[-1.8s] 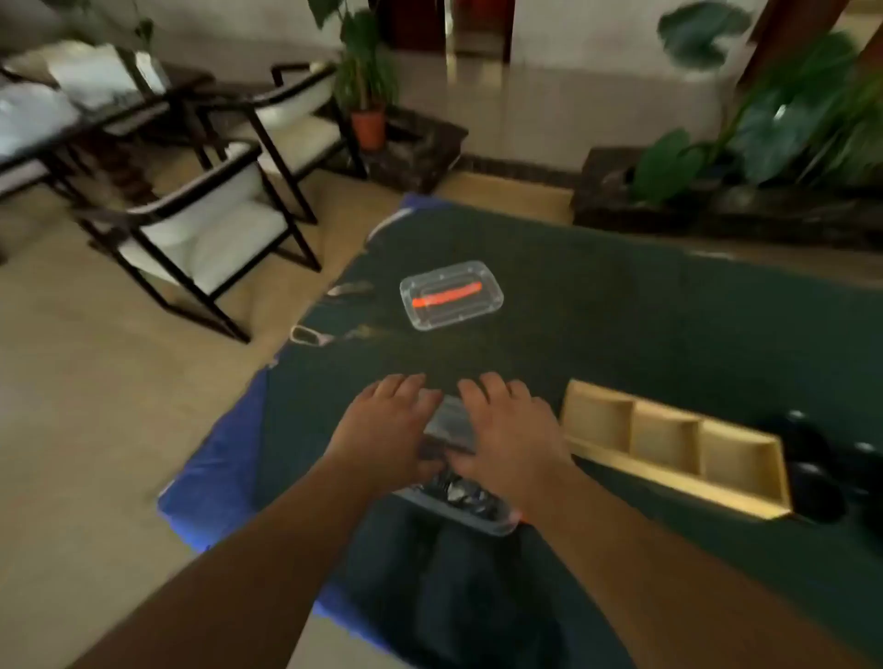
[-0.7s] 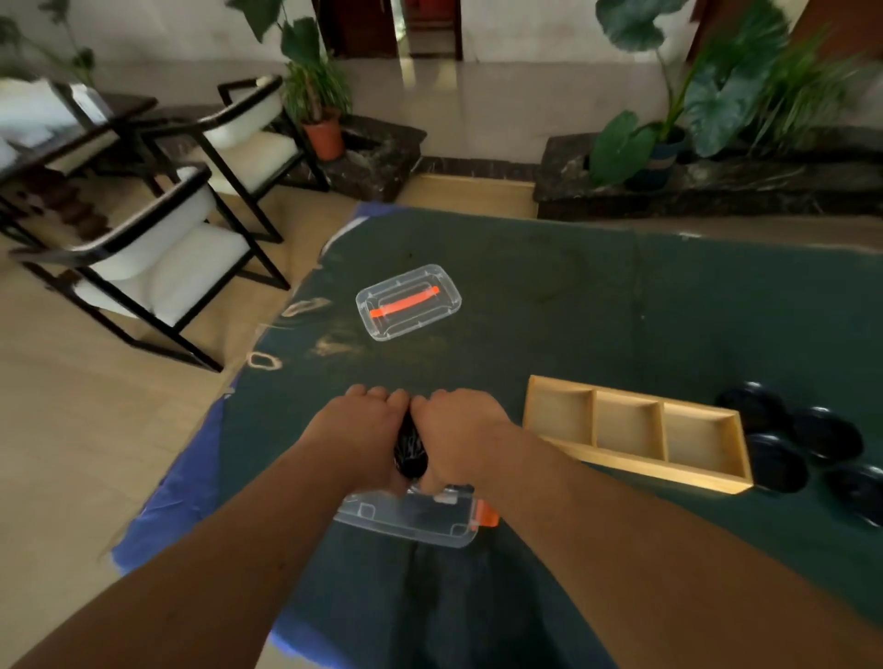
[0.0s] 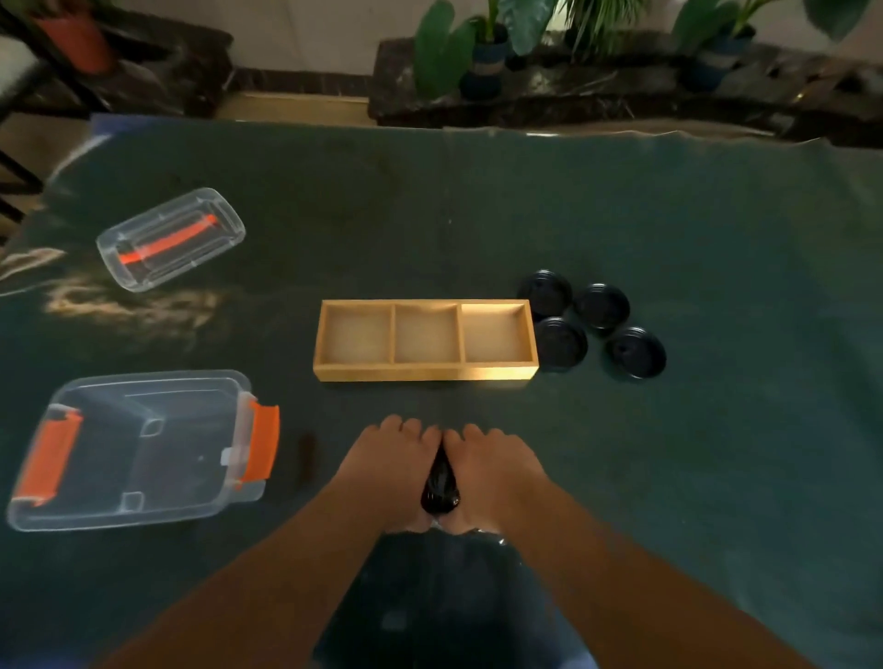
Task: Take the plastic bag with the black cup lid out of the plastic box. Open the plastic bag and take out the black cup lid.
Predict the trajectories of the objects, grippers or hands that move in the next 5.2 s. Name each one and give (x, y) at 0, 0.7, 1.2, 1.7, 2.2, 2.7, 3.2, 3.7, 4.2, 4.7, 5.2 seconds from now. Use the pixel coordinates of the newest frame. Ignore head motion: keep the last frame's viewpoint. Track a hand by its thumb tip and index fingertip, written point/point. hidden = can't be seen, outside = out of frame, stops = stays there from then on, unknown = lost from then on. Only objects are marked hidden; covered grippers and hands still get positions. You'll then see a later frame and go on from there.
clear plastic bag: (440, 486) (444, 484) (449, 484) (409, 493) (433, 484) (452, 482) (459, 496) (442, 498) (443, 475) (438, 514) (421, 524)
stack of black cup lids: (440, 486) (443, 471) (438, 484) (398, 487) (376, 486) (400, 471) (413, 499) (443, 491) (458, 440) (495, 384) (442, 402)
left hand: (437, 516)/(433, 442) (429, 487)/(435, 454) (414, 465)/(426, 455) (351, 449)/(354, 450) (374, 453)/(369, 465) (371, 447)/(370, 459) (387, 458)/(379, 478) (393, 487)/(390, 506) (409, 466)/(411, 476) (356, 506)/(344, 438) (419, 394)/(392, 367)
right hand: (437, 521)/(452, 450) (474, 450)/(471, 482) (477, 463)/(462, 451) (440, 481)/(428, 451) (392, 512)/(366, 429) (412, 487)/(408, 398) (414, 537)/(414, 445) (451, 492)/(456, 433) (475, 436)/(473, 410) (523, 393)/(520, 379) (442, 413)/(495, 363)

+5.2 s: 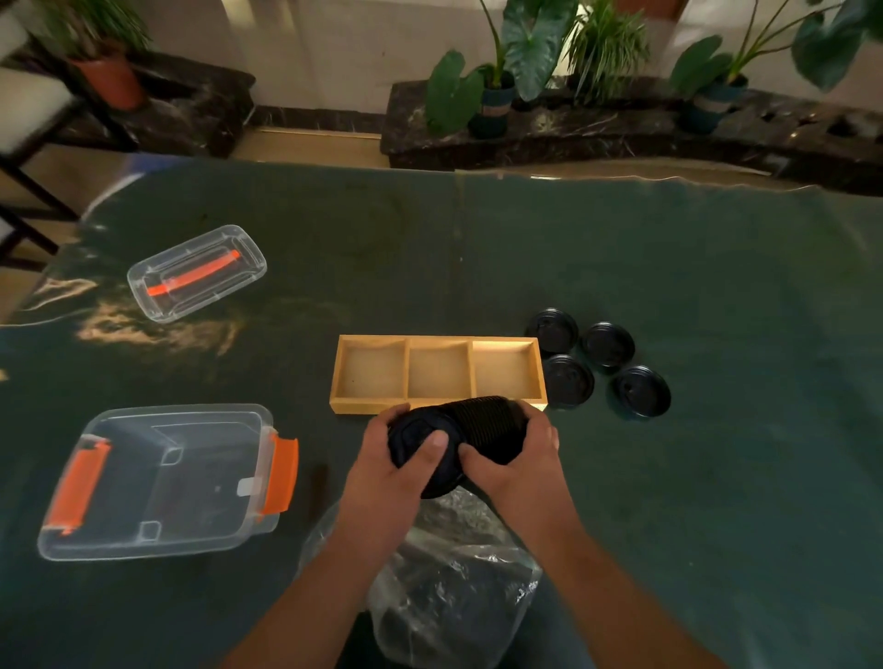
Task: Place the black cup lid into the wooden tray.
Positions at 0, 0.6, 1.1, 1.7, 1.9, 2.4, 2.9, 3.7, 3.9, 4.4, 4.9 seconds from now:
stack of black cup lids: (458, 441) (437, 448) (406, 437) (350, 410) (343, 406) (291, 385) (308, 365) (421, 367) (420, 365) (415, 363) (382, 379)
short stack of black cup lids: hidden hidden hidden hidden (401, 397) (416, 355) (394, 361) (363, 368) stops
short stack of black cup lids: hidden hidden hidden hidden hidden hidden hidden hidden hidden (456, 369) (433, 360)
left hand: (437, 435)/(410, 405) (393, 419)/(389, 416) (413, 450)/(367, 417) (341, 419)/(333, 387) (326, 410)/(322, 384) (280, 382)/(284, 359) (305, 361)/(295, 338) (448, 392)/(411, 334) (447, 384)/(408, 337) (435, 376)/(406, 333) (399, 365)/(396, 358)
right hand: (457, 452)/(507, 402) (452, 445)/(467, 416) (415, 428)/(424, 390) (355, 397)/(370, 364) (367, 386)/(374, 359) (373, 343)/(406, 319) (349, 377)/(359, 321) (429, 351)/(421, 358) (438, 344)/(424, 355) (431, 351)/(422, 350) (418, 385)/(436, 320)

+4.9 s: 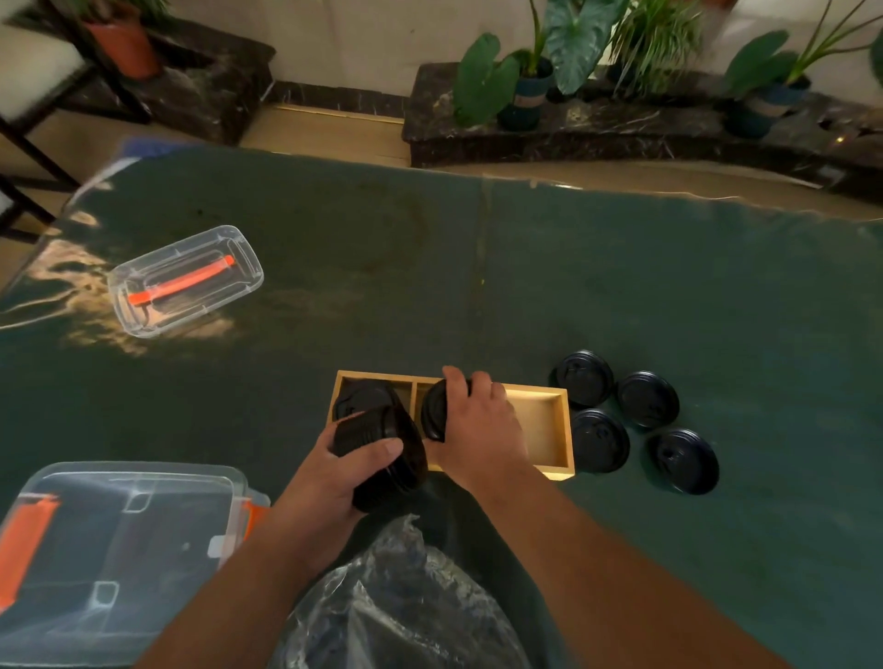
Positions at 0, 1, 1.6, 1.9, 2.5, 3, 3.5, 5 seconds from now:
stack of black cup lids: (379, 452) (523, 425) stops
black cup lid: (599, 440) (599, 440) (603, 442) (605, 442) (576, 499) (562, 486) (577, 477) (544, 462)
black cup lid: (683, 461) (683, 461) (683, 461) (683, 461) (666, 462) (564, 486) (579, 477) (547, 462)
black cup lid: (647, 399) (647, 399) (647, 399) (647, 399) (647, 399) (650, 396) (605, 474) (542, 461)
black cup lid: (582, 378) (582, 378) (582, 378) (582, 378) (582, 378) (582, 378) (582, 378) (584, 447)
left hand: (401, 449)/(400, 420) (507, 437)/(516, 439) (500, 432)/(494, 434) (561, 467)/(554, 479) (567, 494)/(573, 478) (556, 472)/(548, 458) (580, 437)/(569, 462) (542, 443)/(546, 448)
right hand: (423, 441)/(451, 366) (501, 455)/(527, 380) (542, 442)/(560, 400) (613, 476)/(610, 466) (667, 504)/(672, 501) (653, 449)/(646, 411) (613, 517)/(614, 510) (587, 504)/(589, 491)

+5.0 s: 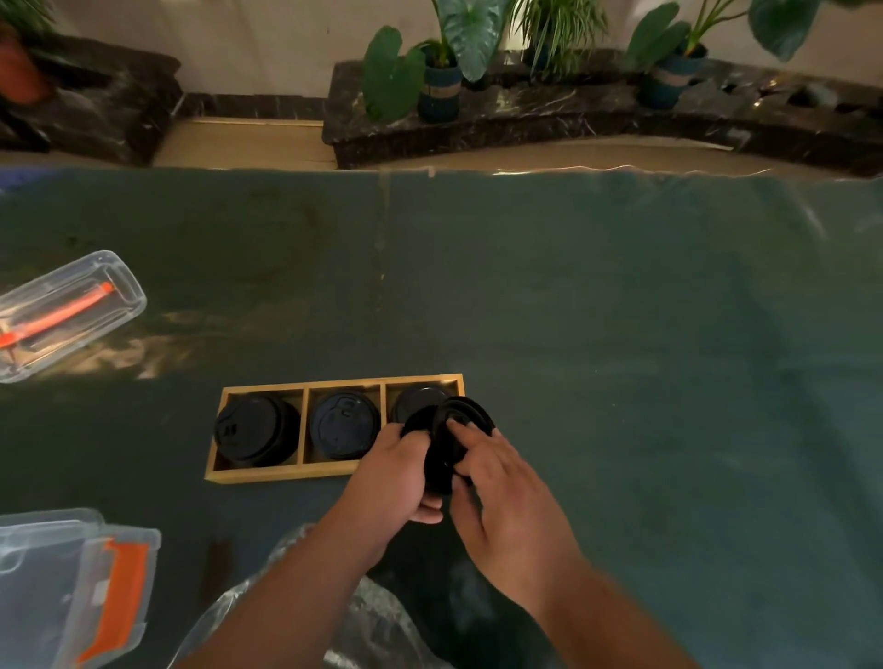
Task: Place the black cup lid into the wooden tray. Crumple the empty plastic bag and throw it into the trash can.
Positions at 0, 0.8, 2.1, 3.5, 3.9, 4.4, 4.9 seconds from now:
clear plastic bag: (331, 618) (331, 618) (331, 618) outside hidden hidden hidden
black cup lid: (430, 448) (430, 427) (414, 409) hidden hidden hidden hidden
black cup lid: (433, 448) (434, 424) (419, 407) hidden hidden hidden hidden
black cup lid: (436, 447) (438, 422) (424, 406) hidden hidden hidden hidden
black cup lid: (462, 428) (436, 422) (421, 404) hidden hidden hidden hidden
left hand: (421, 430)/(425, 435) (410, 411)/(407, 401) (410, 405)/(398, 385) outside unknown
right hand: (461, 484)/(461, 470) (446, 409)/(445, 384) (430, 389)/(435, 388) (82, 574)/(11, 615) unknown

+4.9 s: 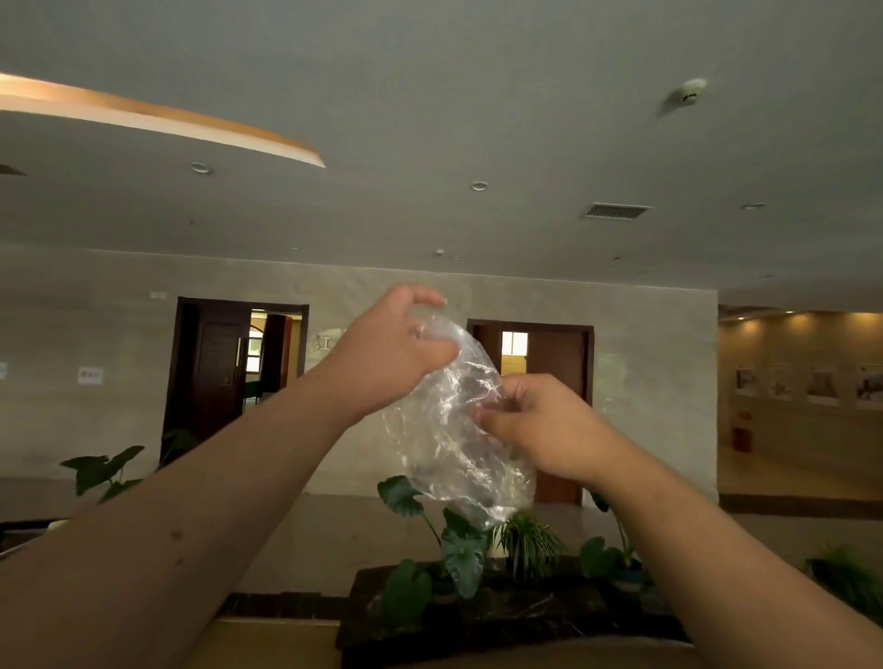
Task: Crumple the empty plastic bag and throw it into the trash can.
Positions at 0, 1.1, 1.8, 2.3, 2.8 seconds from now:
clear plastic bag: (455, 421) (429, 375) outside hidden hidden
left hand: (461, 340)/(446, 297) (409, 360)/(406, 329) outside unknown
right hand: (468, 411)/(471, 416) (475, 342)/(452, 337) outside unknown

